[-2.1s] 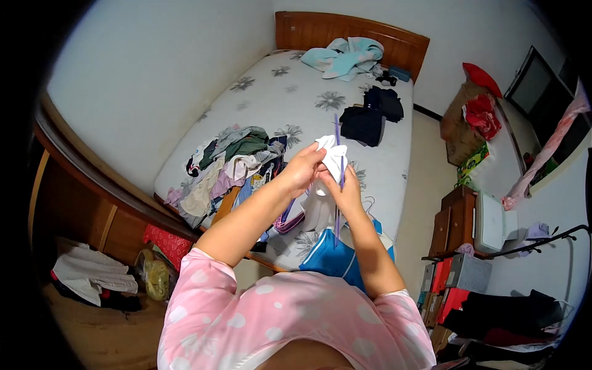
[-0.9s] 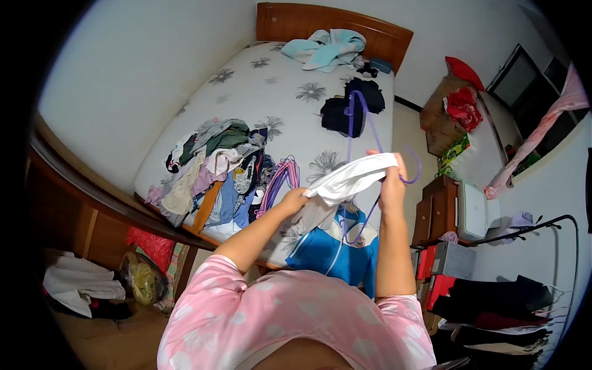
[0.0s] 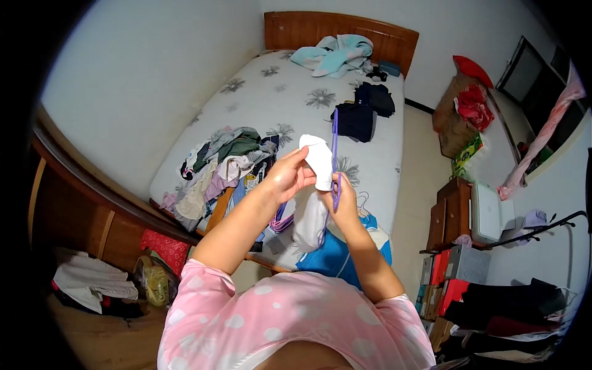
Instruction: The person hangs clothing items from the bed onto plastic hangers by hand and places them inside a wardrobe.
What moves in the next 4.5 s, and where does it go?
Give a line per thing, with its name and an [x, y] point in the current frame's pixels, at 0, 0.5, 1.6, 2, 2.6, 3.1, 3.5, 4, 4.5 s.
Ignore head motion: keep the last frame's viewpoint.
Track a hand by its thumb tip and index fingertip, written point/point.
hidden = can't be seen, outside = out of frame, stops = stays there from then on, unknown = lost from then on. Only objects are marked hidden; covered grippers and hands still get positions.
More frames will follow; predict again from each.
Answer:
white long-sleeved shirt: [314, 190] [331, 203] [317, 205] [323, 192] [319, 186] [306, 203] [286, 194] [294, 193] [282, 170]
purple plastic hanger: [335, 176] [342, 166] [336, 165] [361, 149] [389, 159] [370, 185] [352, 202] [327, 203] [327, 201]
left hand: [305, 146]/[320, 147] [319, 175]/[322, 169] [327, 174]/[322, 168] [288, 180]/[289, 173] [277, 159]/[281, 153] [277, 157]/[287, 159] [278, 152]/[286, 151] [275, 147]/[283, 145] [310, 191]/[319, 185]
right hand: [320, 190]/[326, 179] [347, 176]/[342, 184] [323, 177]/[329, 166] [360, 159]/[360, 163] [387, 162]/[385, 166] [380, 182]/[377, 179] [375, 209]/[370, 210] [344, 211]/[342, 211] [326, 198]/[326, 188]

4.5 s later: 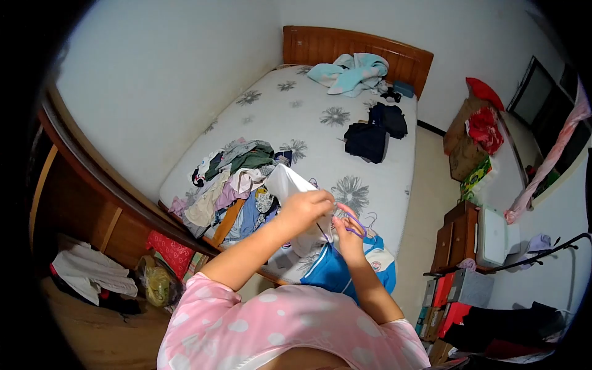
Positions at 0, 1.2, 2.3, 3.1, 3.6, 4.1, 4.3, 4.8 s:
white long-sleeved shirt: [296, 190] [328, 236] [313, 222] [318, 222] [316, 226] [313, 224] [313, 224] [318, 221]
purple plastic hanger: [338, 222] [344, 202] [325, 191] [320, 191] [310, 195] [311, 194] [310, 195] [329, 187]
left hand: [323, 212]/[331, 207] [336, 218]/[331, 209] [304, 189]/[301, 187] [301, 189]/[298, 188] [294, 195]/[291, 191] [298, 198]/[295, 194] [294, 197]/[292, 195] [280, 189]/[280, 187]
right hand: [337, 219]/[338, 209] [352, 213]/[354, 204] [355, 218]/[357, 217] [368, 224]/[367, 218] [384, 230]/[378, 214] [362, 222]/[360, 199] [362, 216]/[360, 200] [377, 209]/[378, 205]

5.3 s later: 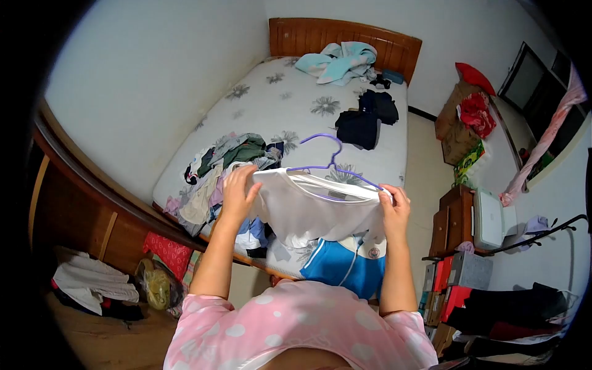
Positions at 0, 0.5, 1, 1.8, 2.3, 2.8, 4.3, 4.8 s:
white long-sleeved shirt: [316, 209] [282, 244] [280, 298] [343, 270] [360, 249] [352, 238] outside outside
purple plastic hanger: [331, 169] [280, 216] [284, 267] [345, 241] [344, 223] [341, 219] [191, 351] [138, 333]
blue and cream jacket on hanger: [344, 264] [344, 264] [344, 264] [344, 264] [344, 264] [357, 232] outside outside
left hand: [259, 182]/[254, 171] [237, 221]/[235, 221] [242, 259]/[241, 253] [338, 229]/[338, 234] [337, 223]/[337, 227] [335, 222]/[336, 225] [185, 339]/[194, 338] [134, 327]/[136, 320]
right hand: [381, 194]/[382, 189] [334, 244]/[340, 243] [339, 304]/[342, 300] [374, 271]/[373, 271] [369, 224]/[371, 222] [369, 225]/[371, 222] [224, 349]/[225, 343] [140, 336]/[141, 336]

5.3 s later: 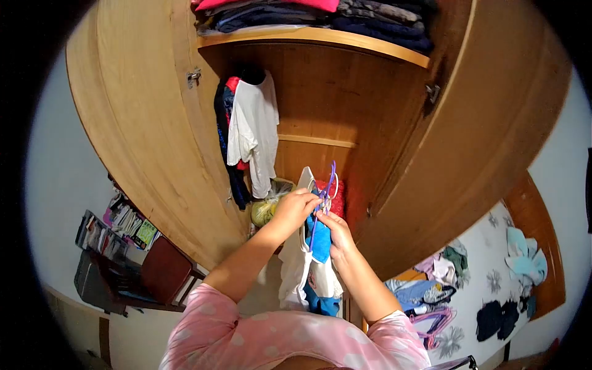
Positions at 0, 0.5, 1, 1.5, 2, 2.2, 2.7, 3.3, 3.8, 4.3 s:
white long-sleeved shirt: [294, 259] [286, 217] [274, 137] [272, 104] [256, 111] [231, 119] stops
purple plastic hanger: [321, 203] [297, 134] [272, 82] [259, 66] [241, 68] [242, 65] [242, 65] [242, 65] hidden hidden
blue and cream jacket on hanger: [321, 259] [303, 198] [281, 151] [285, 145] [281, 147] [281, 149] [274, 156] [275, 144] [262, 119] [258, 123]
beige ribbed garment on hanger: hidden hidden hidden hidden hidden hidden [316, 131] [309, 152] [301, 133] [292, 136]
left hand: [317, 201]/[315, 200] [288, 182]/[289, 160] [266, 109]/[271, 93] [254, 86]/[259, 72] [235, 86]/[240, 75] [255, 92]/[254, 81] [267, 138]/[267, 125] [276, 130]/[276, 120] [264, 78]/[262, 65] [260, 85]/[264, 68]
right hand: [320, 212]/[316, 212] [298, 143]/[297, 145] [294, 107]/[293, 107] [291, 103]/[290, 104] [284, 103]/[283, 103] [285, 101]/[284, 102] [275, 109]/[278, 107] [277, 139]/[282, 126] [284, 98]/[286, 91] [275, 94]/[275, 86]

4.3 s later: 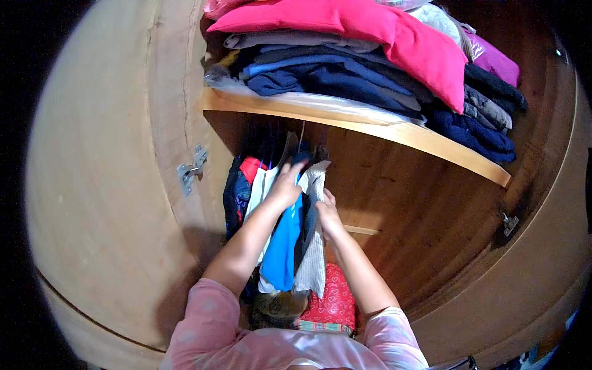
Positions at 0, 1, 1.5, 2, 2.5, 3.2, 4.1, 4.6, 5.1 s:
blue and cream jacket on hanger: [285, 231] [271, 260] [273, 238] stops
beige ribbed garment on hanger: [313, 227] [297, 202] [328, 284] stops
dark green sweatshirt: hidden hidden hidden [472, 342] [472, 342] [472, 342] [458, 363] outside outside
left hand: [295, 187]/[303, 162] [291, 199]/[295, 188] [372, 283]/[377, 281] outside outside [465, 362]/[469, 355] outside outside unknown
right hand: [315, 204]/[315, 188] [277, 216]/[288, 194] [362, 292]/[369, 279] outside outside outside outside outside outside

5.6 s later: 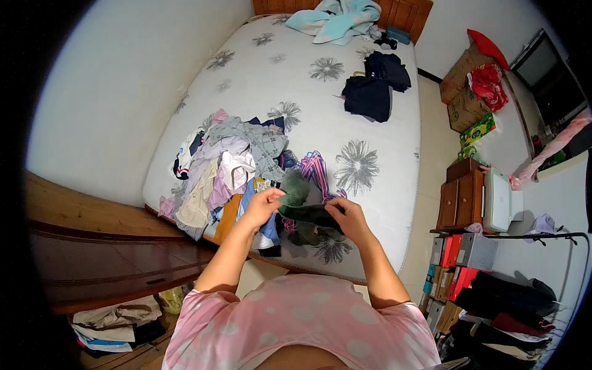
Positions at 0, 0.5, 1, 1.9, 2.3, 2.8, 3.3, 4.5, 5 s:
dark green sweatshirt: [305, 215] [282, 227] [276, 237] [266, 226] [231, 230] [231, 236] [222, 212] [242, 230] [222, 220]
purple plastic hanger: hidden hidden hidden [311, 195] [286, 274] [258, 271] [264, 266] [271, 252] [283, 251]
left hand: [282, 203]/[283, 197] [259, 206]/[266, 210] [249, 223]/[253, 229] [224, 220]/[231, 217] [184, 228]/[195, 221] [171, 244]/[182, 240] [230, 268]/[230, 253] [194, 216]/[199, 209] [254, 267]/[260, 258]
right hand: [329, 206]/[329, 206] [328, 210]/[328, 213] [322, 201]/[325, 206] [324, 211]/[327, 215] [316, 294]/[320, 300] [288, 286]/[294, 297] [273, 273]/[281, 280] [293, 260]/[306, 269] [273, 247]/[270, 242]

